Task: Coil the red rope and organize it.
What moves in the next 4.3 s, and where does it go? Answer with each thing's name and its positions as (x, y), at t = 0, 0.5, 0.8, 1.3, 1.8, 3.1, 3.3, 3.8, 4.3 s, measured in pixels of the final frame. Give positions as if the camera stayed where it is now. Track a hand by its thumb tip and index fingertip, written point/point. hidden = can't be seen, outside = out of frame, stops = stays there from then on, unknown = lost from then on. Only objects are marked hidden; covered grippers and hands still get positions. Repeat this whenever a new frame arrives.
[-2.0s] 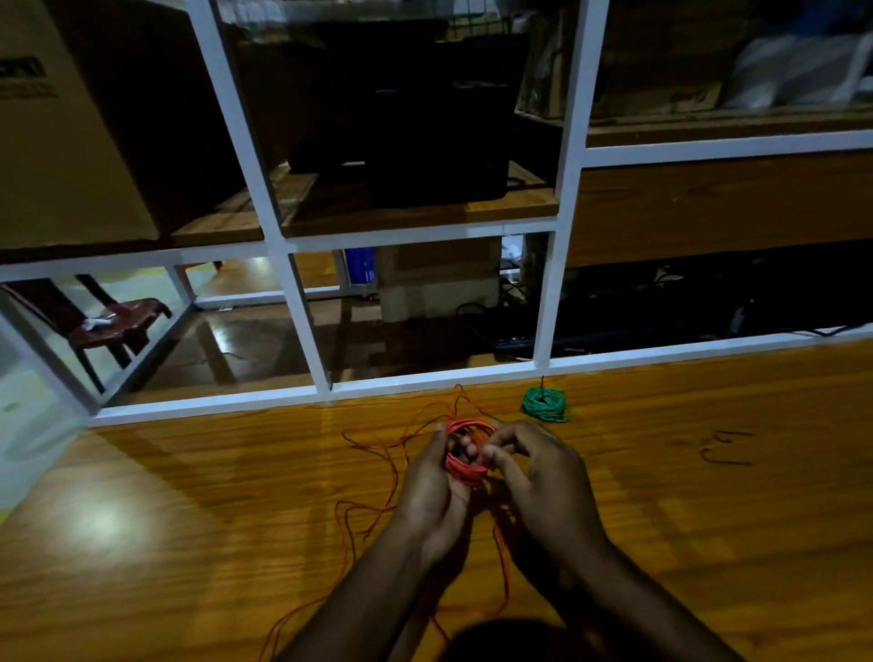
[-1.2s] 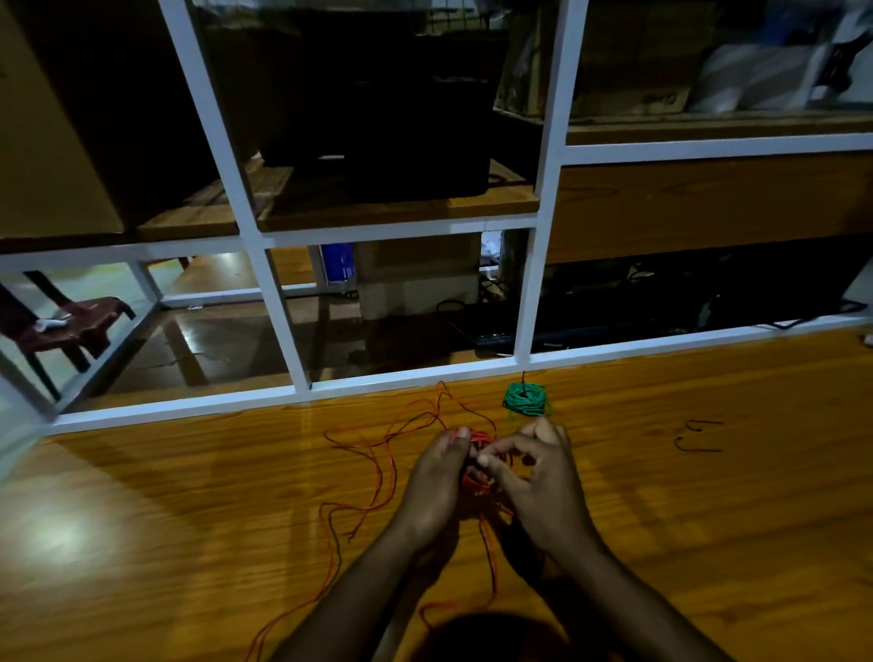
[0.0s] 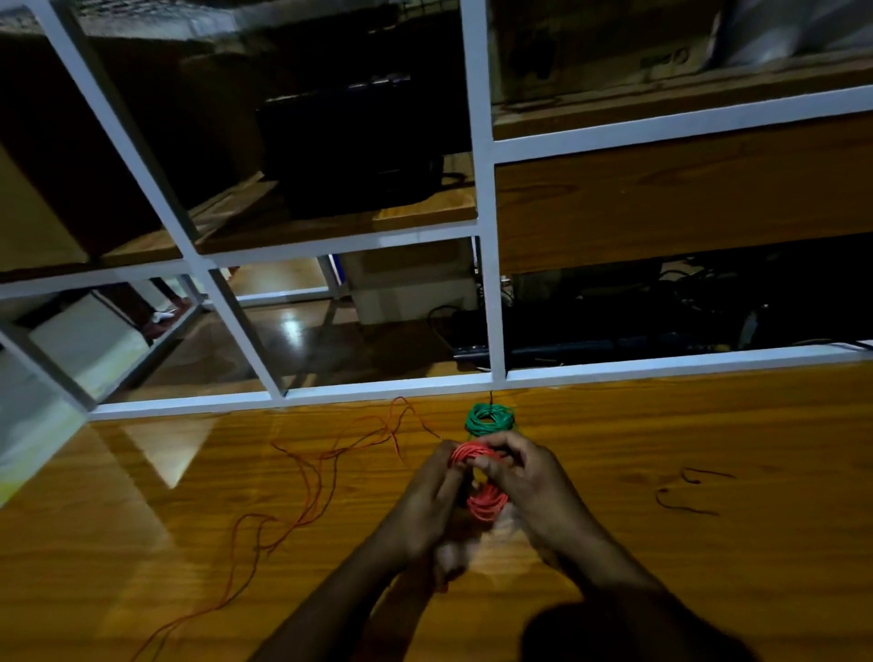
red rope: (482, 480) (514, 477) (535, 483) (536, 498) (602, 522) (521, 488) (504, 476) (480, 485) (486, 493)
black cable tie: (682, 508) (682, 508) (682, 508) (682, 508) (682, 508) (549, 502) (517, 506) (481, 485) (495, 480)
left hand: (462, 458)/(479, 456) (504, 454)/(524, 462) (519, 458)/(541, 477) (517, 470)/(534, 505) (582, 494)/(598, 516) (499, 474)/(518, 485) (481, 460)/(500, 470) (465, 468)/(490, 474) (475, 473)/(498, 474)
right hand: (473, 455)/(472, 443) (531, 453)/(509, 441) (565, 466)/(531, 462) (559, 470)/(529, 475) (633, 488)/(603, 509) (561, 500)/(550, 499) (533, 508)/(516, 505) (494, 493)/(480, 487) (509, 488)/(496, 476)

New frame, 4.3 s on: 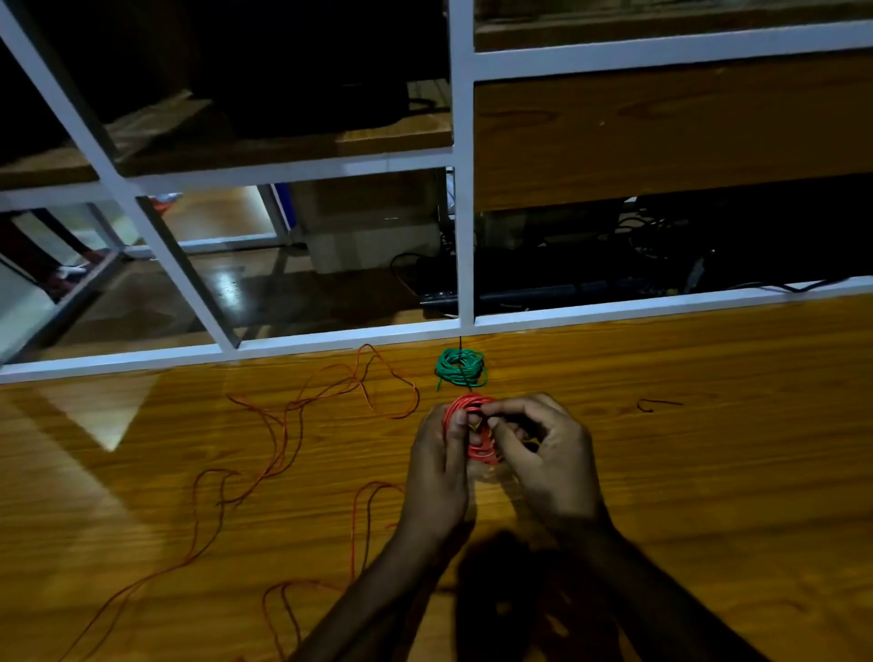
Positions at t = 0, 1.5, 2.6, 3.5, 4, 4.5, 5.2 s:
red rope: (472, 426) (472, 416) (488, 459) (501, 462) (502, 457) (507, 457) (522, 471)
black cable tie: (480, 414) (492, 407) (482, 394) (494, 405) (496, 402) (497, 399) (510, 414)
left hand: (460, 407)/(482, 408) (466, 413)/(477, 394) (477, 423)/(486, 402) (493, 418)/(492, 395) (484, 427)/(492, 411) (481, 422)/(489, 411) (504, 435)/(504, 414)
right hand: (494, 420)/(483, 408) (496, 409)/(472, 390) (484, 393)/(475, 398) (497, 383)/(501, 399) (493, 395)/(491, 410) (492, 397)/(483, 386) (501, 403)/(502, 404)

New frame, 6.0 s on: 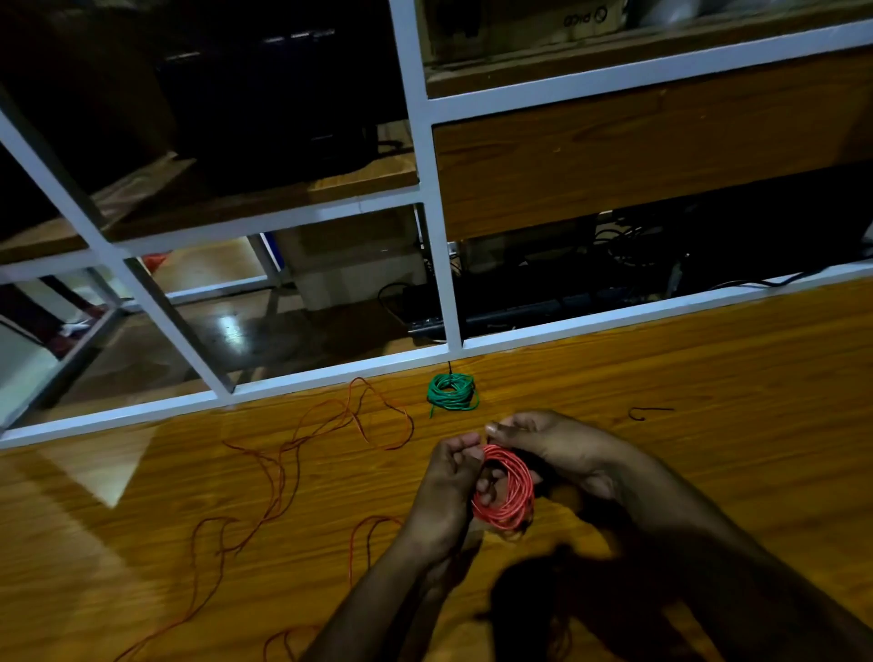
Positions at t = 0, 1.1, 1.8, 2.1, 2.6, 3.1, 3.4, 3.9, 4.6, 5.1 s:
red rope: (506, 487) (496, 471) (494, 473) (487, 467) (481, 460) (482, 451) stops
black cable tie: (488, 438) (480, 422) (481, 414) (480, 409) (475, 397) (478, 390) (483, 390) (483, 393) (479, 397) (478, 397)
left hand: (482, 452)/(485, 442) (479, 432)/(481, 420) (462, 421)/(471, 417) (456, 416)/(466, 409) (458, 411)/(458, 389) stops
right hand: (480, 428)/(487, 443) (481, 446)/(496, 430) (489, 424)/(488, 413) (485, 423)/(487, 406) (478, 408)/(483, 396) (485, 401)/(488, 392) (485, 403)/(491, 388) (487, 406)/(490, 392) (481, 410)/(487, 396) (481, 411)/(486, 400)

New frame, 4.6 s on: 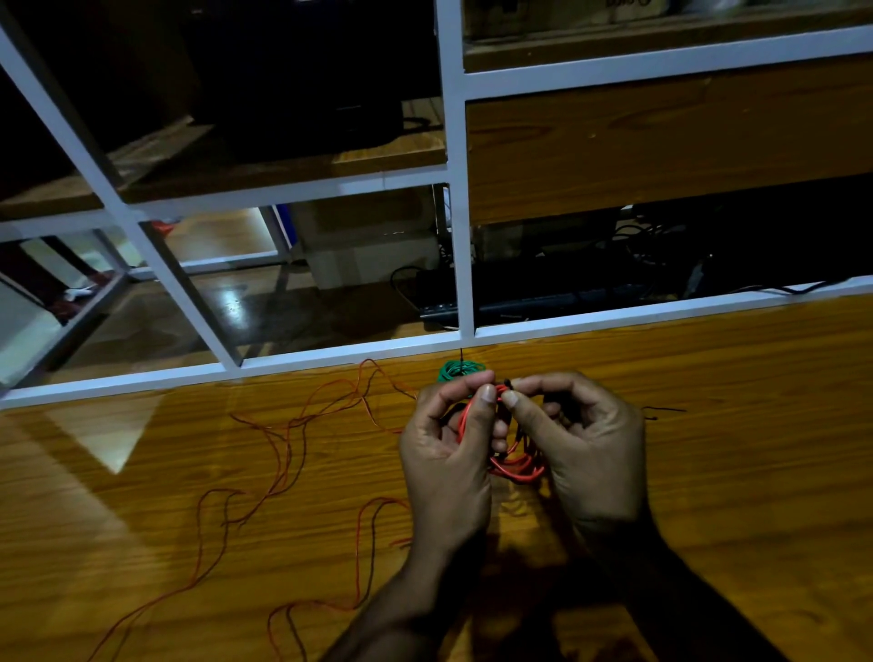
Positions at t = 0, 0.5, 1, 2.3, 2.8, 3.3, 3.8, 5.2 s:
left hand: (487, 391)/(489, 377) (487, 393)/(488, 378) (485, 393)/(485, 378) (487, 391)/(491, 376) (490, 395)/(491, 380) (486, 400)/(489, 381) (487, 396)/(494, 381) (492, 393)/(501, 392)
right hand: (507, 397)/(515, 383) (507, 398)/(515, 386) (502, 399)/(512, 390) (509, 395)/(517, 383) (508, 398)/(515, 392) (499, 403)/(509, 388) (499, 397)/(516, 355) (525, 371)/(517, 371)

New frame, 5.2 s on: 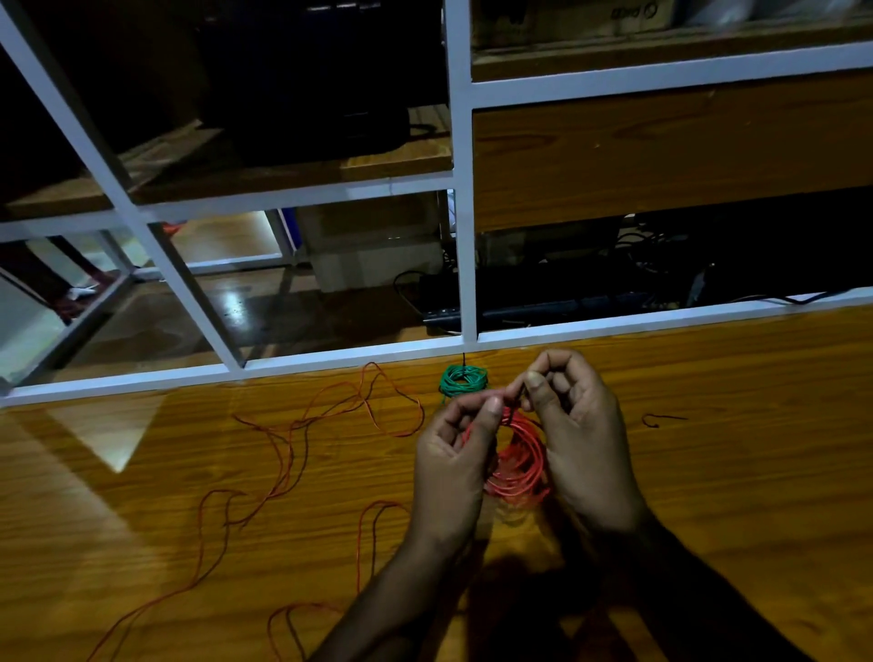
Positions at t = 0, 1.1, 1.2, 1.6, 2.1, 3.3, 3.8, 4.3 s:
red rope: (516, 456) (490, 449) (488, 446) (489, 442) (525, 460) (546, 390) (525, 378) (528, 375)
black cable tie: (513, 403) (482, 391) (478, 384) (467, 380) (516, 399) (537, 367) (521, 360) (526, 359)
left hand: (496, 398)/(505, 397) (485, 407)/(481, 397) (483, 405)/(479, 397) (480, 402)/(476, 394) (520, 415)/(516, 411) (542, 375)/(533, 364) (519, 365)/(512, 359) (516, 355)/(503, 350)
right hand: (529, 376)/(521, 376) (501, 428)/(519, 407) (507, 438)/(520, 423) (523, 430)/(519, 426) (529, 408)/(529, 406) (563, 373)/(562, 366) (541, 351)/(532, 361) (543, 347)/(536, 344)

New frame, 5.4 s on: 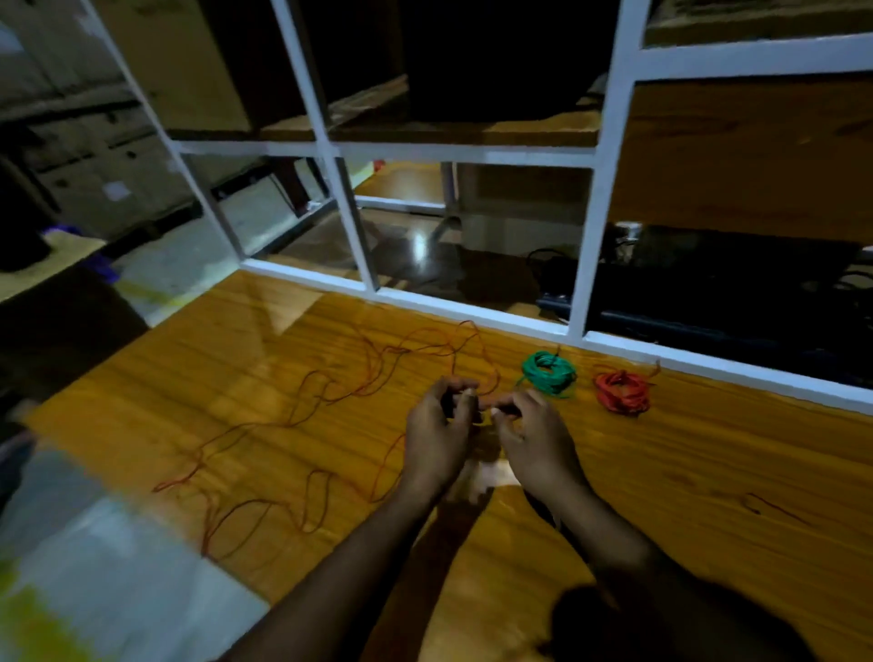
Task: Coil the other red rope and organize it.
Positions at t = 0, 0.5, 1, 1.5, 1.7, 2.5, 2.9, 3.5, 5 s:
red rope: (259, 426) (238, 433) (234, 425) (313, 398) (324, 395) (359, 369) (389, 380) (361, 346) (379, 353)
left hand: (470, 389)/(475, 386) (357, 434)/(367, 434) (326, 453)/(320, 483) (220, 292)/(217, 292) (258, 299)/(288, 321) (284, 275)/(320, 267) (325, 320)/(339, 356) (300, 288)/(319, 311) (321, 279)/(356, 287)
right hand: (492, 407)/(488, 404) (438, 472)/(446, 439) (359, 411)/(343, 409) (299, 408)/(299, 437) (252, 430)/(249, 462) (306, 397)/(306, 415) (364, 303)/(365, 322) (280, 328)/(271, 355) (318, 364)/(310, 389)

